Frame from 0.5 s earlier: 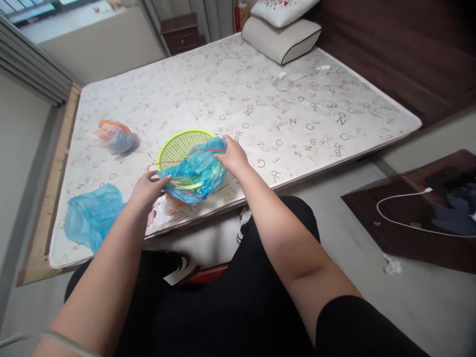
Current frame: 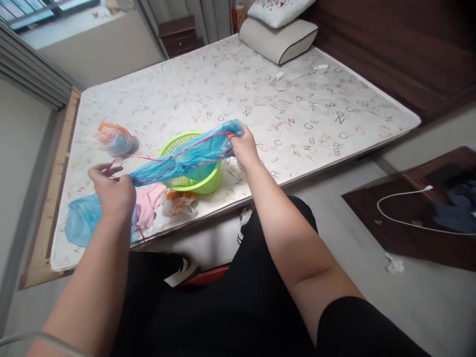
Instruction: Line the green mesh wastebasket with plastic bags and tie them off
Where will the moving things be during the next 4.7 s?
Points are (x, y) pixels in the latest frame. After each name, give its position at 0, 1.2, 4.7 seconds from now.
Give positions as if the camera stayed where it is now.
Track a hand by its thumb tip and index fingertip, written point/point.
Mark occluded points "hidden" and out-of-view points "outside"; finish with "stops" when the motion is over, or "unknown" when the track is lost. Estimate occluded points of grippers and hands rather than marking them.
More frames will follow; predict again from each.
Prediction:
blue plastic bag with red drawstring: (190, 159) (193, 161) (189, 175)
left hand: (128, 177)/(110, 162) (144, 147)/(146, 140) (145, 186)/(139, 178)
right hand: (227, 131)/(225, 128) (240, 137)/(240, 128) (227, 147)/(224, 141)

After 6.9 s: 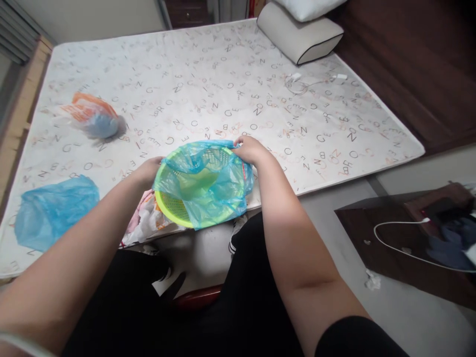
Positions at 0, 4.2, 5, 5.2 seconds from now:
green mesh wastebasket: (201, 185) (183, 202) stops
blue plastic bag with red drawstring: (207, 183) (188, 197) (161, 212) (161, 212)
crumpled white and orange plastic bag: (155, 220) (138, 219) (147, 228) (103, 237)
right hand: (230, 153)/(233, 148) (196, 207)/(197, 208) (140, 226)/(138, 225) (99, 220)/(105, 222)

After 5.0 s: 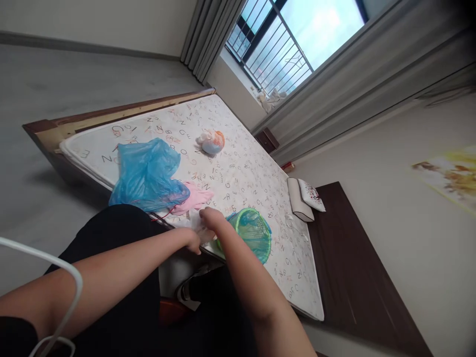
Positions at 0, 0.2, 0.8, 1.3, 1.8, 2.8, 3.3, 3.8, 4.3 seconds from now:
green mesh wastebasket: (248, 236) (248, 236) (248, 236) (248, 236) (250, 236) (264, 236) (278, 241) stops
blue plastic bag with red drawstring: (249, 236) (249, 236) (249, 236) (249, 236) (253, 237) (262, 235) (265, 236) (268, 239) (277, 242)
crumpled white and orange plastic bag: (201, 224) (200, 212) (246, 234) (245, 234) stops
left hand: (198, 257)/(194, 252) (197, 260)/(193, 253) (202, 255)/(199, 251) (209, 255)/(207, 249) (228, 230)/(224, 232) (243, 212)/(240, 211) (246, 222)/(246, 215) (261, 218)/(261, 216) (264, 222)/(262, 220)
right hand: (206, 221)/(201, 218) (223, 210)/(218, 210) (257, 240)/(255, 241) unknown

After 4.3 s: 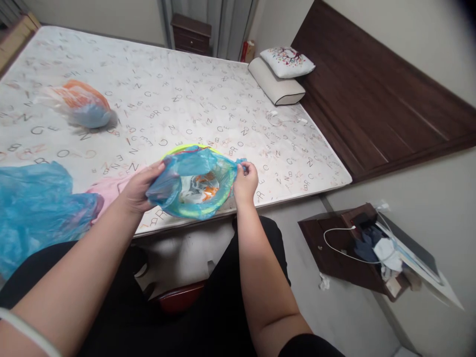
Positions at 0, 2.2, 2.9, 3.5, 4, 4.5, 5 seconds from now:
blue plastic bag with red drawstring: (195, 182) (175, 164) (192, 184) (206, 183) (207, 186) (188, 175) (193, 189)
right hand: (240, 165)/(240, 165) (269, 137)/(275, 133) (224, 145)/(217, 136) (232, 127)/(234, 142) (215, 129)/(222, 142) (214, 127)/(218, 144) (196, 165)/(207, 173)

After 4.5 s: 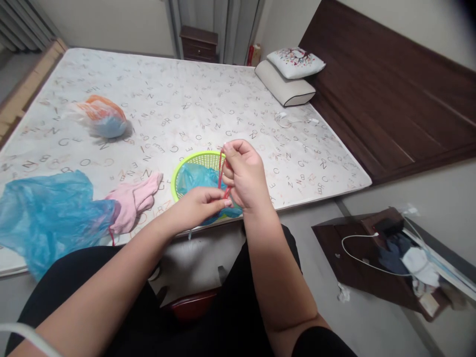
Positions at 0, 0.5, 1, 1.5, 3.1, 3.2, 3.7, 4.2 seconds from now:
green mesh wastebasket: (202, 180) (202, 180) (202, 180) (202, 180) (202, 180) (202, 180) (202, 180) (206, 193)
blue plastic bag with red drawstring: (201, 182) (206, 197) (208, 199) (209, 192) (205, 184) (203, 185) (179, 182) (152, 125)
left hand: (231, 201)/(225, 209) (199, 160)/(200, 167) (200, 172)/(198, 185) (194, 167)/(198, 168) unknown
right hand: (228, 136)/(231, 152) (211, 175)/(221, 181) (198, 181)/(193, 174) (199, 175)/(199, 164) (249, 137)/(248, 132) (227, 140)/(228, 134) outside/(225, 9) unknown

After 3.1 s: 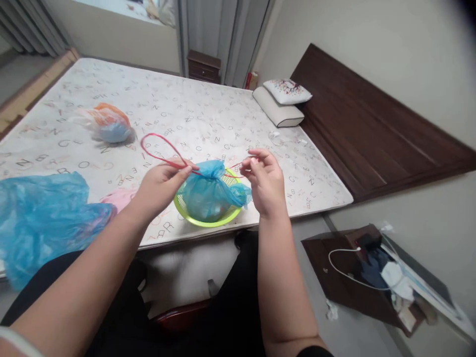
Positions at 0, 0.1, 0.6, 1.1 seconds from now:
blue plastic bag with red drawstring: (210, 191) (208, 192) (188, 189) (178, 143)
right hand: (250, 155)/(249, 151) (233, 157)/(233, 151) (235, 58)/(242, 73) unknown

